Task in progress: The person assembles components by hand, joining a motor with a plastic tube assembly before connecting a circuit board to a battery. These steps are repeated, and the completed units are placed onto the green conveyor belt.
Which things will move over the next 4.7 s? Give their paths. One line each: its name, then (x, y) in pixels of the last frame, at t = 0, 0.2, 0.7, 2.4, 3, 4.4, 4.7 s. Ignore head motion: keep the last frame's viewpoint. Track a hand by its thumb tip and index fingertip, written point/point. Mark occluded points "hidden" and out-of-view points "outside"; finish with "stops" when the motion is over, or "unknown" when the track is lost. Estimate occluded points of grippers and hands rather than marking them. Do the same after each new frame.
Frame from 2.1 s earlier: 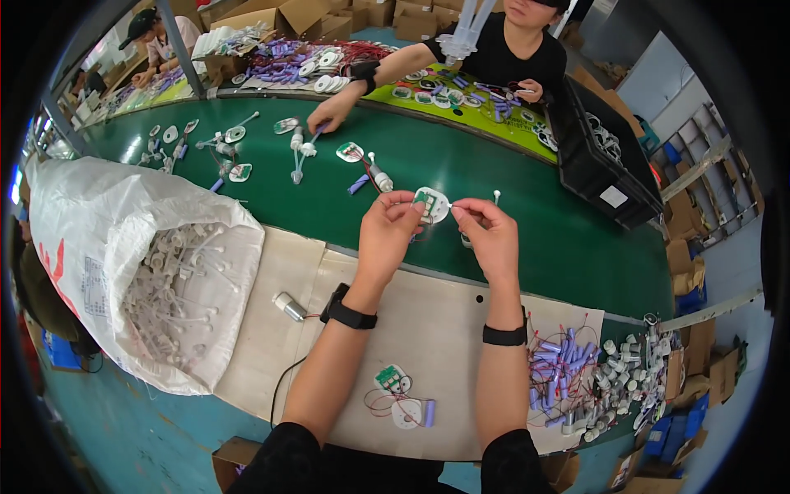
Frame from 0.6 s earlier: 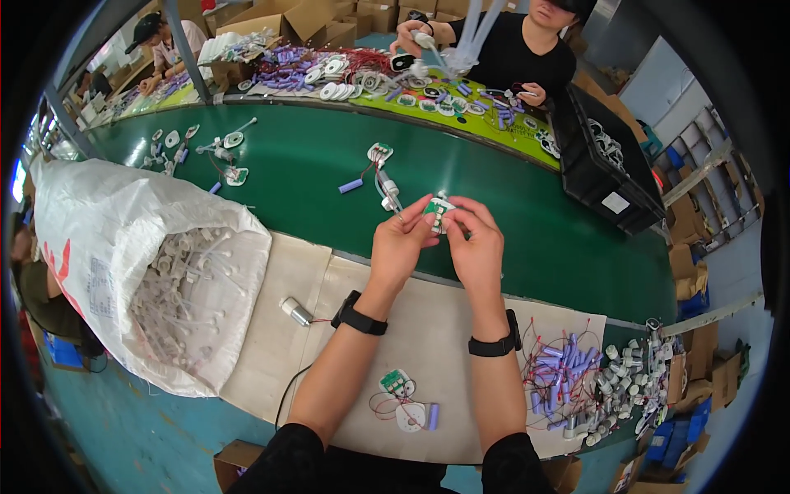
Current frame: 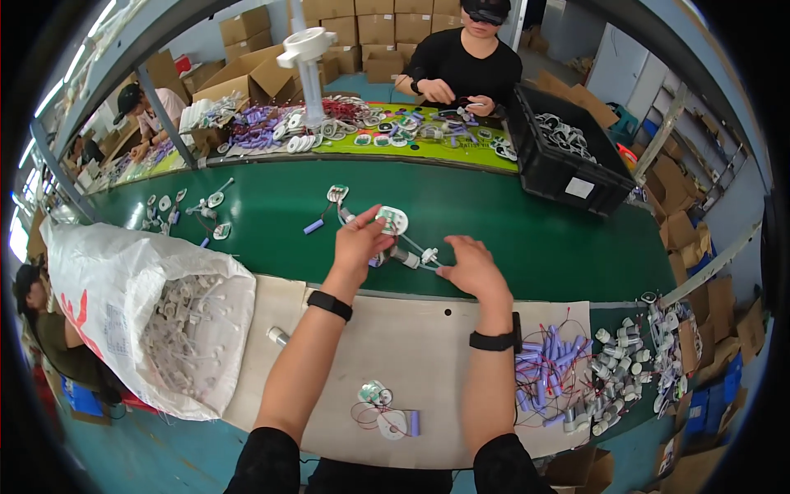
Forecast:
green circuit board in white housing with battery: (391, 221) (382, 217) (424, 205) (360, 208) stops
motor with attached plastic tubes: (417, 258) (416, 256) (463, 237) (415, 232) stops
left hand: (382, 220)/(382, 210) (372, 213)/(371, 204) (416, 203)/(414, 193) (310, 300)/(310, 269) (307, 408)/(281, 378) (307, 407)/(286, 380) (309, 407)/(288, 380)
right hand: (442, 267)/(448, 237) (429, 270)/(434, 241) (477, 251)/(482, 232) (471, 232)/(474, 223) (587, 314)/(586, 291) (636, 359)/(647, 345) (678, 333)/(688, 315)

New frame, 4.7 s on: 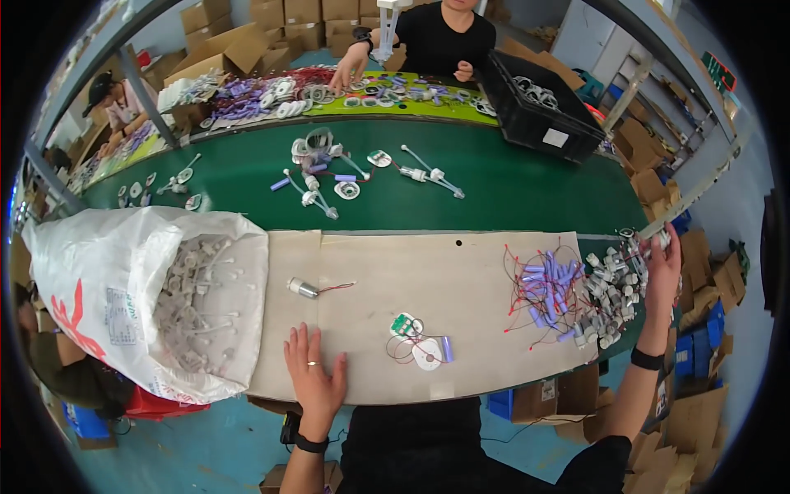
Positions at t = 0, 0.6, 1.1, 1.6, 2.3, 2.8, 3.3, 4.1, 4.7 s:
wired pump, board and battery assembly: (318, 148) (318, 148) (325, 151) (277, 137) (303, 108) (341, 139) (318, 150) stops
small silver motor with white cap: (660, 240) (555, 177) (578, 183) (572, 180) (566, 180) (569, 183) (562, 181) (540, 190) (564, 181)
left hand: (338, 358)/(316, 331) (224, 325)/(210, 307) (302, 168)/(294, 154) (237, 115)/(240, 128) (254, 57)/(274, 66) (311, 97)/(320, 102) (276, 158)/(261, 154) (208, 289)/(205, 276) (215, 323)/(212, 309)
right hand: (656, 249)/(662, 235) (546, 181)/(551, 151) (564, 184)/(573, 161) (565, 181)/(572, 162) (554, 181)/(564, 159) (557, 183)/(568, 165) (553, 182)/(562, 159) (527, 198)/(531, 163) (552, 185)/(557, 157)

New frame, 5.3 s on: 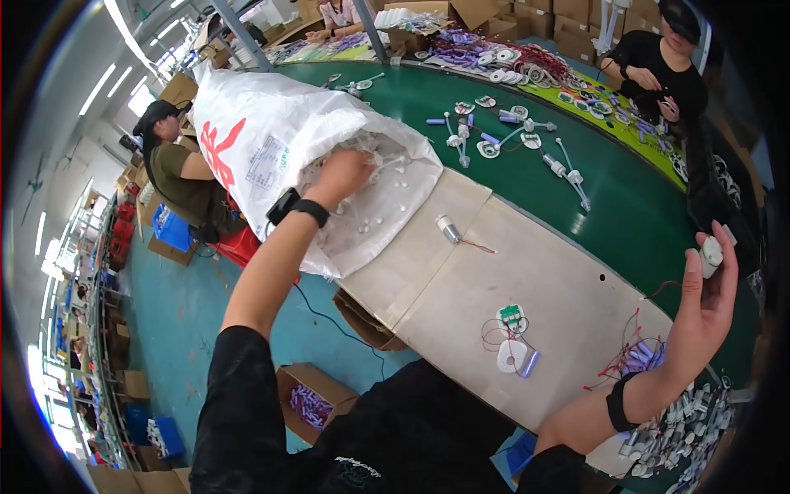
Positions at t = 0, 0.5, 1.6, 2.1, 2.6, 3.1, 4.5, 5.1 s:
small silver motor with white cap: (710, 257) (707, 254) (643, 215) (612, 221) (605, 217) (596, 220) (585, 208) (640, 254)
white pump head with clear tubes: hidden (371, 180) (578, 185) (563, 218) (562, 208) (563, 203) (561, 219) (607, 288)
left hand: (369, 171)/(369, 161) (379, 186)/(374, 171) (575, 160)/(582, 175) (579, 197)/(588, 209) (581, 186)/(586, 201) (585, 188)/(588, 205) (571, 189)/(577, 210) (503, 322)/(517, 304)
right hand: (699, 254)/(713, 227) (694, 253)/(708, 224) (633, 217)/(641, 196) (601, 227)/(613, 209) (603, 222)/(605, 204) (596, 225)/(595, 211) (610, 224)/(606, 211) (680, 220)/(672, 212)

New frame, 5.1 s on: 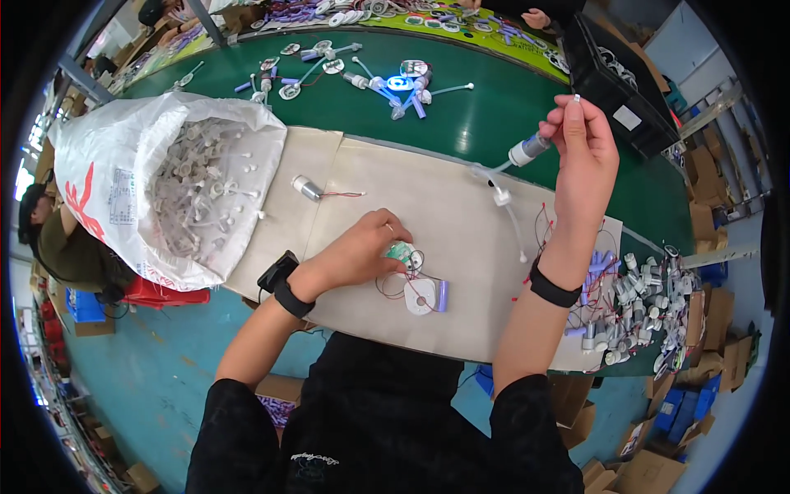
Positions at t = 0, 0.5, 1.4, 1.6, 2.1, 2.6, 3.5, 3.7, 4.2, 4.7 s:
small silver motor with white cap: (530, 149) (527, 157) (487, 156) hidden hidden hidden hidden hidden (482, 145) (471, 89)
white pump head with clear tubes: (500, 195) (508, 189) (496, 190) (494, 189) (500, 189) (489, 188) (480, 183) (479, 180) (482, 165) (484, 107)
green circuit board with white cover and battery: (401, 254) (446, 134) (469, 129) (470, 129) (482, 130) (476, 128) (477, 130) (474, 126) (493, 90) (444, 69)
left hand: (400, 264)/(408, 241) (442, 122)/(442, 117) (460, 124)/(471, 122) (469, 127)/(470, 130) (479, 136)/(482, 130) (470, 125)/(473, 113) (469, 128)/(472, 114) (468, 123)/(470, 111) (484, 84)/(484, 74) (440, 52)/(433, 47)
right hand: (571, 103)/(557, 98) (534, 120)/(533, 112) (489, 130)/(493, 126) (485, 130)/(489, 124) (496, 139)/(496, 135) (491, 135)/(491, 128) (486, 135)/(486, 130) (485, 133)/(484, 127) (494, 170)/(526, 135) (578, 154)/(598, 137)

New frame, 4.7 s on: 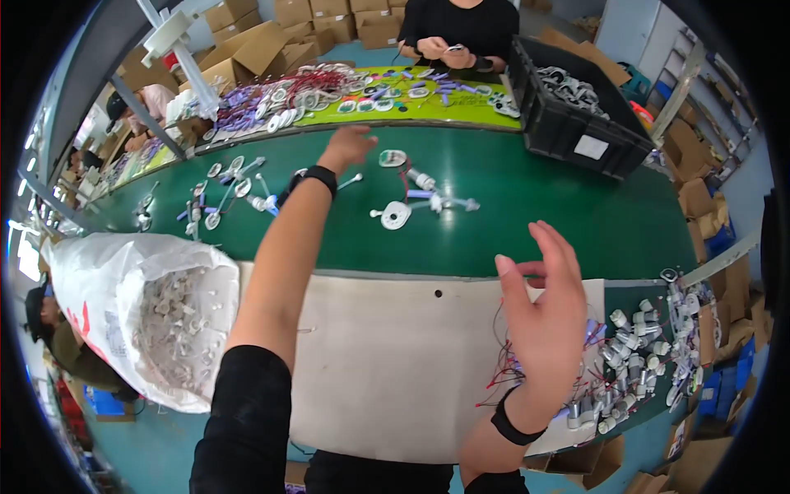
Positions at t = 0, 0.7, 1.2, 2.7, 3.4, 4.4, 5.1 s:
pump assembly with blue LED: (231, 226) (231, 226) (308, 189) (284, 198) stops
small silver motor with white cap: hidden hidden hidden hidden (600, 398) (470, 369) (565, 290)
left hand: (374, 141)/(368, 135) (302, 177)/(294, 163) (309, 157)/(314, 148) (288, 389)/(273, 367) (284, 389)/(273, 368) (258, 392)/(249, 374) (204, 323)/(204, 305)
right hand: (510, 260)/(537, 226) (508, 274)/(524, 248) (509, 278)/(522, 254) (649, 387)/(651, 375) (590, 410)/(607, 398) (518, 349)/(493, 316) (569, 302)/(581, 229)

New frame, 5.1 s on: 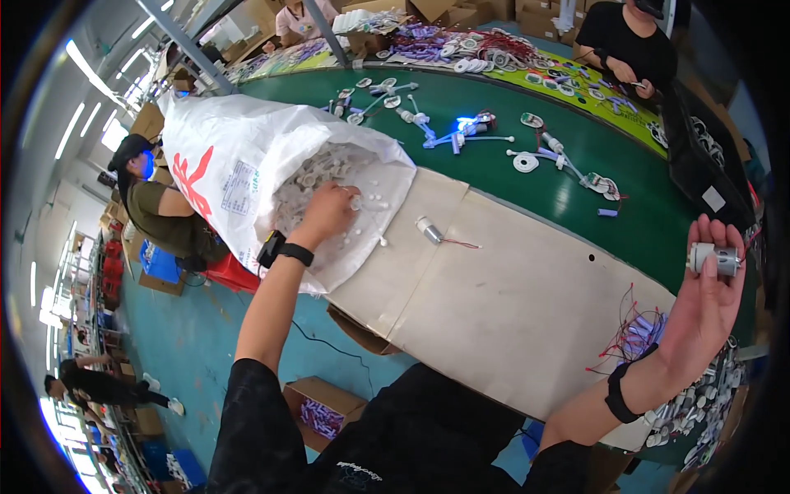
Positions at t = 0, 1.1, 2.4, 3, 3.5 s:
small silver motor with white cap: (713, 259) (622, 201) (617, 206) (628, 229) (626, 213)
white pump head with clear tubes: (352, 200) (579, 187) (584, 197) (608, 237) (616, 220)
left hand: (350, 210)/(358, 194) (590, 199)/(588, 172) (592, 210)/(591, 180) (604, 236)/(603, 202) (629, 232)/(621, 211)
right hand: (717, 263)/(726, 226) (627, 197)/(623, 192) (614, 202)/(620, 196) (688, 196)/(667, 190) (650, 183)/(642, 178)

